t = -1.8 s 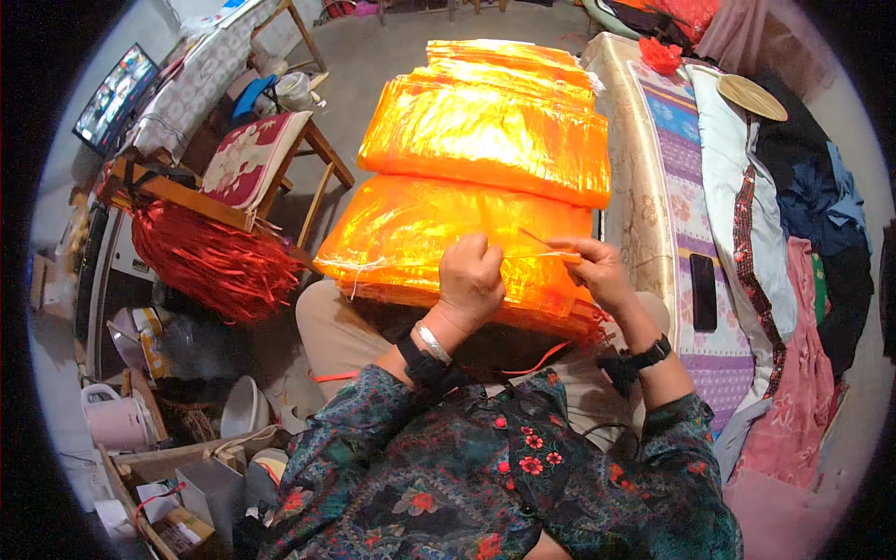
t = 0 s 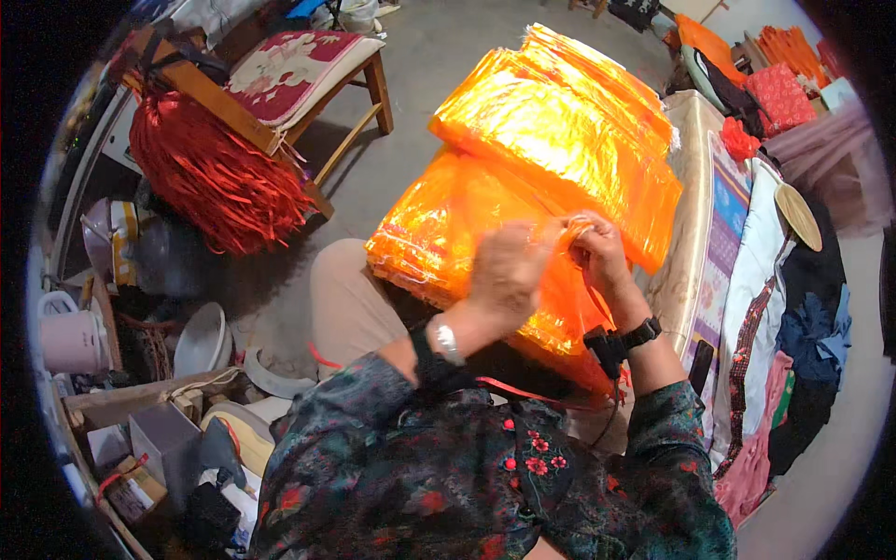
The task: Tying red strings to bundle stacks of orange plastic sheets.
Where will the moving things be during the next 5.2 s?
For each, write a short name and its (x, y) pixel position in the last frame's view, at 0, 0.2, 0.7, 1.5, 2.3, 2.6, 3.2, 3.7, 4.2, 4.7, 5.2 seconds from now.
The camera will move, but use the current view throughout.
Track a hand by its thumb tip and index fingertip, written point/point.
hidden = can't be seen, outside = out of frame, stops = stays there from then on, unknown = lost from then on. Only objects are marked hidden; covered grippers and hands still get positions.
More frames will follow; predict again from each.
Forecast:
orange plastic bag: (483, 224) (490, 231) (499, 222) (511, 217) (516, 210) (517, 203) (530, 202) (549, 191) (529, 176) (547, 209) (545, 226)
long metal needle: hidden (531, 234) (536, 237) (543, 242) hidden hidden (544, 209) (551, 207) (558, 205) (566, 203) hidden
red ribbon string: (511, 389) (497, 382) (513, 387) (520, 378) (516, 367) (515, 361) (594, 375) (489, 352) (494, 349) (490, 355) (490, 302)
left hand: (521, 254)/(535, 233) (450, 259)/(454, 241) (537, 256)/(542, 255) (492, 251)/(505, 222) (518, 252)/(517, 234) (535, 242)/(537, 231) (578, 280)/(575, 276) (528, 209)/(530, 210) (543, 208)/(555, 210) (547, 236)/(548, 234) (533, 215)/(534, 214)
right hand: (569, 234)/(555, 227) (561, 247)/(550, 248) (548, 258)/(523, 233) (577, 250)/(557, 239) (588, 218)/(574, 214) (564, 237)/(563, 230) (587, 224)/(569, 211) (605, 205)/(609, 204) (580, 198)/(566, 192) (581, 249)/(575, 260) (531, 371)/(532, 386)

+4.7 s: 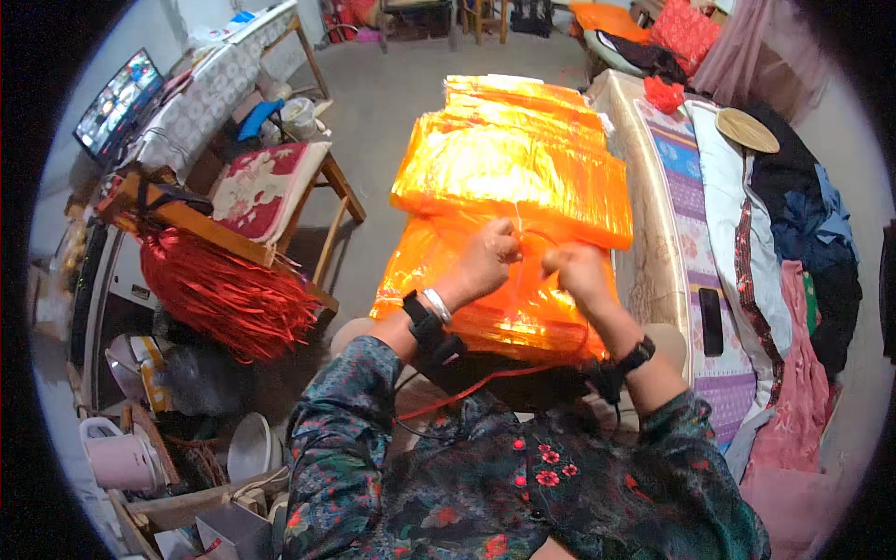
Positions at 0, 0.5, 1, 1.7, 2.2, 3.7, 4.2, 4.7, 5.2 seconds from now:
orange plastic bag: (504, 235) (514, 246) (515, 241) (512, 250) (508, 263) stops
long metal needle: (518, 224) hidden hidden hidden (597, 293) (589, 298) (599, 295) (591, 335) (566, 329)
red ribbon string: (504, 374) (486, 329) (488, 386) (643, 244) (560, 328) (540, 347) (549, 345) (549, 347) (513, 388)
left hand: (514, 257)/(513, 255) (499, 245)/(500, 243) (533, 280)/(523, 270) (564, 274)/(555, 284) (548, 356)/(537, 373) (535, 329)/(547, 341) (545, 344)/(555, 354) (536, 326)/(545, 349) (513, 366)/(511, 367)
right hand: (546, 255)/(545, 267) (543, 375)/(548, 387) (557, 288)/(544, 289) (755, 286)/(750, 286) (599, 258)/(585, 265) (563, 315)/(567, 311) (568, 305)/(569, 300) (560, 336)/(556, 332) (516, 353)/(522, 350)

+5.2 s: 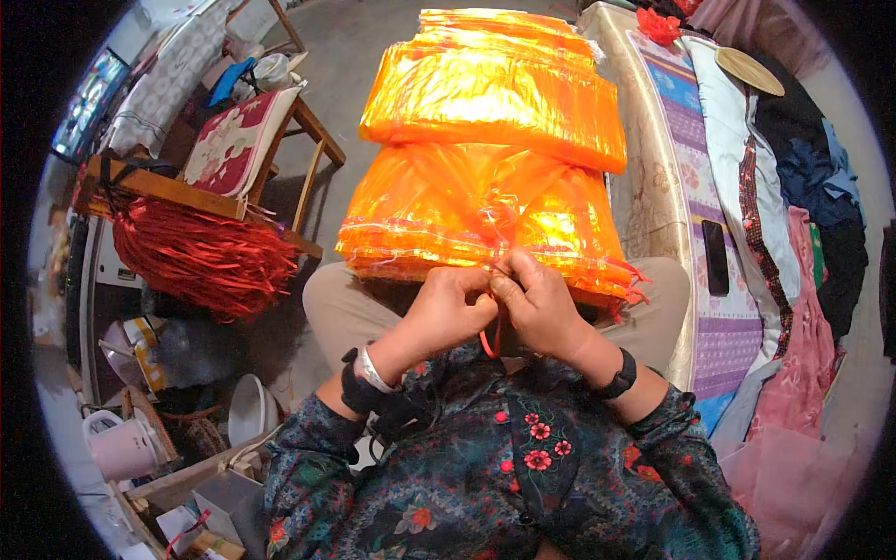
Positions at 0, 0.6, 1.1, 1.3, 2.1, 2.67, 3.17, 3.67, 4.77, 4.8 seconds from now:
orange plastic bag: (487, 182) (487, 182) (487, 182) (487, 182) (470, 168) (481, 168) (479, 162) (450, 180) (479, 195) (479, 198)
long metal needle: (551, 251) (517, 243) (536, 248) (533, 248) hidden hidden hidden hidden hidden hidden
red ribbon string: (493, 322) (495, 312) (511, 314) (510, 316) (492, 256) (501, 213) (540, 175) (319, 198) (625, 248) (620, 251)
left hand: (491, 296)/(491, 297) (482, 266)/(481, 263) (511, 277)/(501, 278) (513, 279)/(503, 285) (476, 189)/(484, 201) (465, 180)/(464, 189) (502, 188)/(493, 187) (287, 202)/(293, 201) (330, 196)/(332, 192) (329, 196)/(332, 192)
right hand: (494, 281)/(502, 278) (493, 262)/(494, 270) (518, 267)/(517, 269) (518, 266)/(520, 269) (483, 202)/(505, 192) (519, 173)/(532, 181) (531, 153)/(539, 165) (564, 150)/(556, 158) (627, 215)/(638, 218) (635, 227)/(648, 232)

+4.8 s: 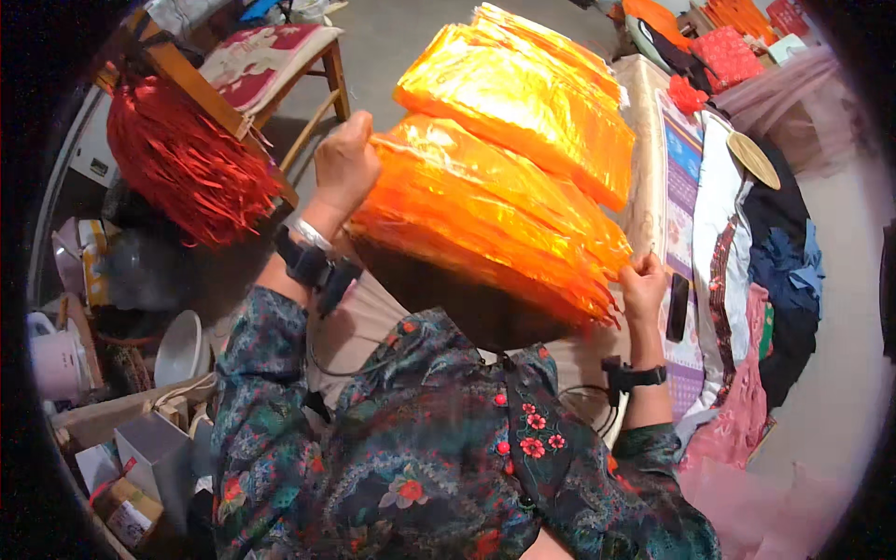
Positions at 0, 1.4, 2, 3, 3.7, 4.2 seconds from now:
orange plastic bag: (493, 192) (481, 207) (489, 204) stops
long metal needle: hidden hidden hidden (448, 284) (444, 333) (515, 262)
red ribbon string: (616, 276) (593, 304) hidden hidden hidden hidden
red ribbon string: hidden hidden hidden (336, 162) (369, 297) (383, 282)
left hand: (357, 140)/(361, 137) (349, 190)/(357, 180) (325, 200)/(324, 182) (332, 215)/(330, 220) (475, 215)/(485, 233) (517, 253)/(524, 265)
right hand: (623, 261)/(635, 267) (602, 296)/(603, 286) (642, 287)/(650, 274) (456, 299)/(441, 301) (455, 335)/(447, 341) (514, 286)/(503, 277)

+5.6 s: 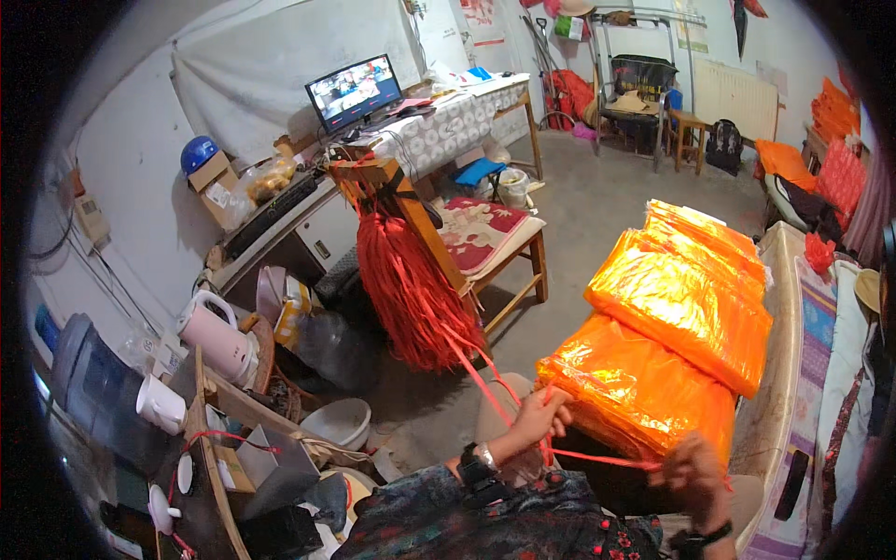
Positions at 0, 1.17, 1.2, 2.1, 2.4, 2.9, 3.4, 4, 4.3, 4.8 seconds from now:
orange plastic bag: (682, 305) (690, 318) (689, 318) (653, 380) (648, 372) (637, 368) (641, 394) (650, 403) (653, 411) (664, 398)
long metal needle: hidden (739, 440) (740, 439) (690, 414) (666, 402) hidden hidden (708, 461) (709, 462) (724, 439)
red ribbon string: (581, 455) (742, 434) (741, 434) (533, 395) (529, 400) (525, 399) (561, 455) (558, 443) (563, 443) (586, 456)
left hand: (563, 399)/(567, 403) (699, 305)/(696, 291) (699, 306)/(695, 293) (639, 407)/(649, 405) (643, 409)/(649, 407) (647, 434)/(654, 426) (554, 386)/(544, 387) (675, 499)/(653, 496) (699, 523)/(701, 533) (699, 430)/(705, 411)
right hand: (688, 461)/(686, 457) (758, 450)/(753, 444) (756, 451)/(752, 445) (715, 420)/(722, 409) (673, 421)/(679, 418) (697, 382)/(704, 385) (707, 484)/(707, 472) (709, 482)/(714, 471) (709, 478)/(715, 469) (723, 457)/(730, 457)

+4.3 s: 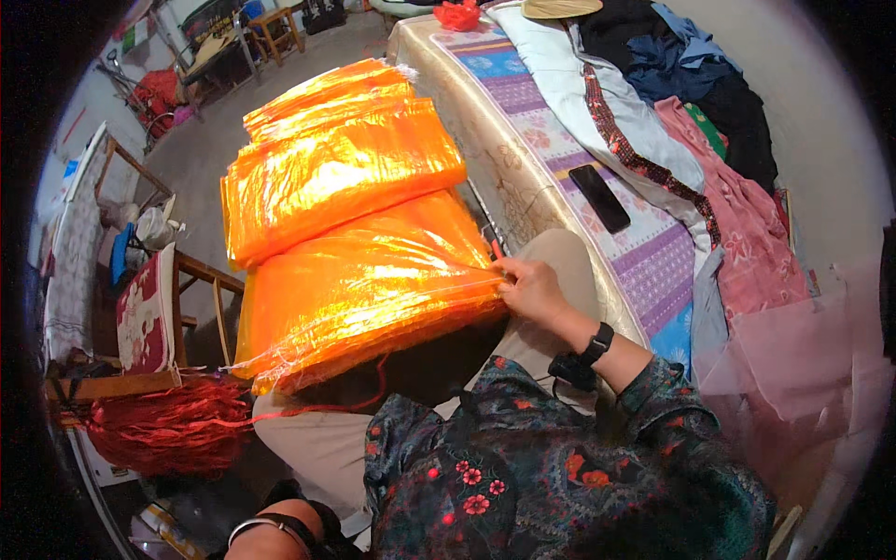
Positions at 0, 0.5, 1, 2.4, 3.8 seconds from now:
orange plastic bag: (375, 294) (364, 281) (353, 282) (323, 289) (295, 288)
long metal needle: (483, 270) (469, 246) (456, 241) (407, 271) (319, 261)
red ribbon string: (343, 407) (364, 402) (299, 408) (283, 413) (263, 410)
left hand: outside (410, 289)/(398, 264) (421, 271)/(417, 274) (368, 307)/(364, 308) (296, 309)/(296, 315)
right hand: (500, 282)/(496, 269) (487, 260)/(493, 253) (477, 267)/(471, 257) (441, 261)/(411, 255) (356, 257)/(334, 257)

